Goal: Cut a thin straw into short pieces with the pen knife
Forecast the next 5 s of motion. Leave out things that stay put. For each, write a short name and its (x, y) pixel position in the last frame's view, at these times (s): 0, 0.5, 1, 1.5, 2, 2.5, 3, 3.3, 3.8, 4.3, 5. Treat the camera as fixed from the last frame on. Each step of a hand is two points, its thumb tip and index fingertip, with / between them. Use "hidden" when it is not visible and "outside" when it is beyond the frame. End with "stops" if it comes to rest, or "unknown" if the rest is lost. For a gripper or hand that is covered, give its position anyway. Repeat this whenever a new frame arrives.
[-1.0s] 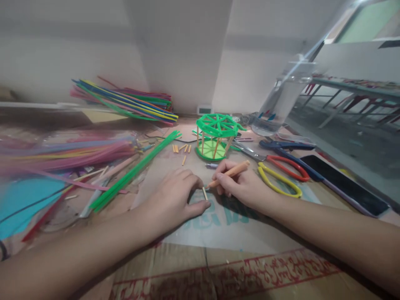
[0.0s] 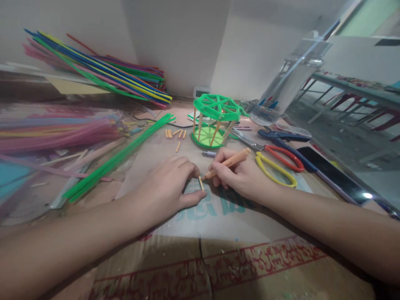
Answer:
orange pen-shaped tool: (229, 163) (229, 170) (228, 172) (230, 170) (228, 170) (228, 170) (228, 169) (227, 165) stops
left hand: (202, 193)/(195, 182) (204, 193)/(195, 182) (203, 178)/(199, 182) (203, 178)/(199, 182) (202, 178)/(199, 182) (202, 178)/(198, 182) (202, 190)/(196, 180) (201, 190)/(196, 182) stops
right hand: (208, 167)/(215, 172) (209, 178)/(218, 181) (208, 179)/(218, 182) (208, 177)/(218, 180) (208, 177)/(217, 180) (209, 174)/(216, 178) (208, 174)/(216, 179) (207, 169)/(213, 174) (206, 168)/(213, 173) (206, 164)/(214, 171) (204, 169)/(213, 172)

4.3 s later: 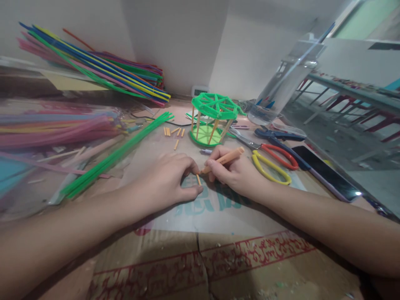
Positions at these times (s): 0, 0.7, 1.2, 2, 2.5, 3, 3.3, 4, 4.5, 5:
left hand: (199, 187)/(194, 178) (197, 187)/(195, 177) (197, 187)/(195, 177) (196, 188)/(191, 177) (193, 188)/(190, 178) (193, 188)/(191, 179) (193, 188)/(190, 179) (196, 188)/(194, 178) (198, 171)/(199, 177) (198, 171)/(199, 177)
right hand: (204, 162)/(211, 168) (201, 166)/(211, 169) (199, 166)/(209, 168) (200, 171)/(211, 172) (199, 166)/(209, 168) (200, 166)/(210, 168) (199, 167)/(210, 169) (203, 166)/(211, 170) stops

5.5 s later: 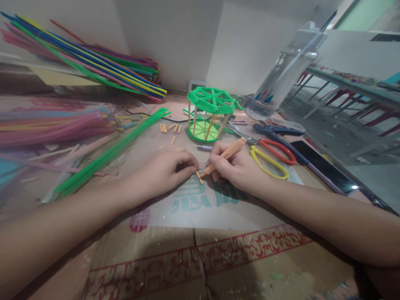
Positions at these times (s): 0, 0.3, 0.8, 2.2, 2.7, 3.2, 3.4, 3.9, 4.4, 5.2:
left hand: (196, 168)/(196, 173) (197, 168)/(195, 174) (199, 170)/(195, 175) (199, 171)/(194, 175) (198, 170)/(193, 175) (197, 170)/(193, 175) (197, 170)/(193, 175) (196, 171)/(192, 176) (195, 171)/(192, 175) (200, 182)/(190, 171)
right hand: (204, 161)/(213, 167) (204, 161)/(212, 166) (206, 165)/(213, 170) (204, 166)/(213, 169) (204, 167)/(213, 170) (202, 166)/(212, 168) (200, 166)/(211, 168) (201, 167)/(210, 169) (203, 170)/(212, 173) (200, 165)/(209, 169)

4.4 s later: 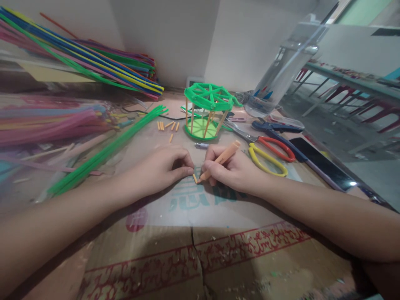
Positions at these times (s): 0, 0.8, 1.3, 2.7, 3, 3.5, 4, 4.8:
orange pen-shaped tool: (220, 161) (218, 157) (216, 153) (218, 159) (219, 157) (219, 153) (216, 153) (216, 153)
left hand: (193, 169)/(190, 173) (198, 180)/(188, 169) (195, 182)/(189, 172) (197, 177)/(190, 172) (197, 182)/(190, 172) (195, 183)/(187, 172) stops
right hand: (200, 168)/(210, 171) (198, 163)/(207, 167) (194, 159)/(204, 161) (197, 166)/(208, 168) (197, 165)/(208, 166) (196, 158)/(208, 162) (194, 157)/(203, 161) (192, 159)/(203, 162)

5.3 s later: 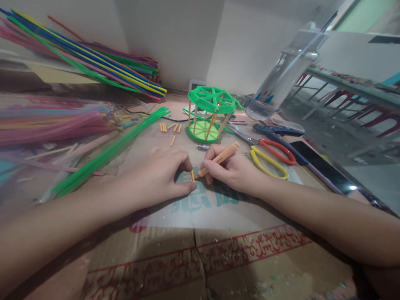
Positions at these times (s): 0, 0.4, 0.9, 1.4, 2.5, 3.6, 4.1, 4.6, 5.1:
left hand: (194, 184)/(187, 174) (192, 184)/(184, 175) (191, 183)/(184, 175) (190, 184)/(184, 175) (187, 182)/(186, 175) (189, 183)/(186, 175) (189, 183)/(186, 175) (190, 184)/(184, 176) (191, 176)/(184, 176)

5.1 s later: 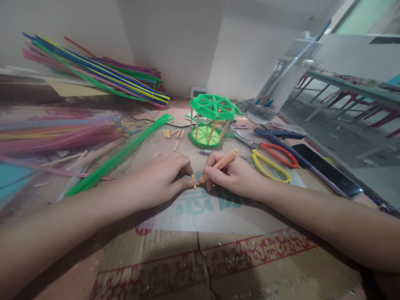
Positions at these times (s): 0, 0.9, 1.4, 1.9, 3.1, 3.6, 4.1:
orange pen-shaped tool: (219, 166) (218, 167) (219, 169) (217, 168) (218, 168) (233, 152) (329, 88)
short thin straw piece: (194, 181) (194, 184) (194, 185) (192, 185) (189, 185) (184, 171) (177, 156)
left hand: (194, 180)/(187, 180) (198, 173)/(186, 179) (197, 173)/(186, 179) (195, 174)/(187, 178) (186, 173)/(184, 179) (187, 174)/(186, 173) (118, 113)/(127, 118)
right hand: (195, 175)/(209, 176) (195, 174)/(209, 177) (196, 177)/(209, 179) (196, 177)/(207, 178) (197, 173)/(206, 175) (216, 143)/(217, 155) (292, 89)/(280, 108)

